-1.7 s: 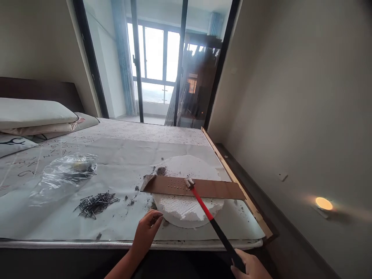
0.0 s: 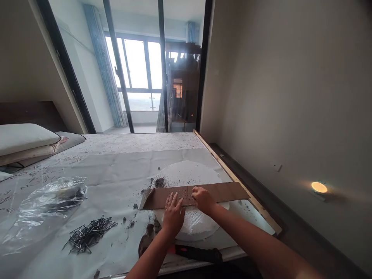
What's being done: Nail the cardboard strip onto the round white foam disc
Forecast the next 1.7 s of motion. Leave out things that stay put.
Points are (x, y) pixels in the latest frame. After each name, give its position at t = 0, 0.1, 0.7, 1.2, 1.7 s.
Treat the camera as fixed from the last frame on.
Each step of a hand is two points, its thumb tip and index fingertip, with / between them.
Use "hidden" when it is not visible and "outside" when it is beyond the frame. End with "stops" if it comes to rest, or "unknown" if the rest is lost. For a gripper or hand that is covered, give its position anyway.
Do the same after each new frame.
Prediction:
left hand: (181, 208)/(183, 200) (184, 207)/(184, 198) (186, 209)/(184, 197) (186, 209)/(185, 198) (190, 210)/(187, 197)

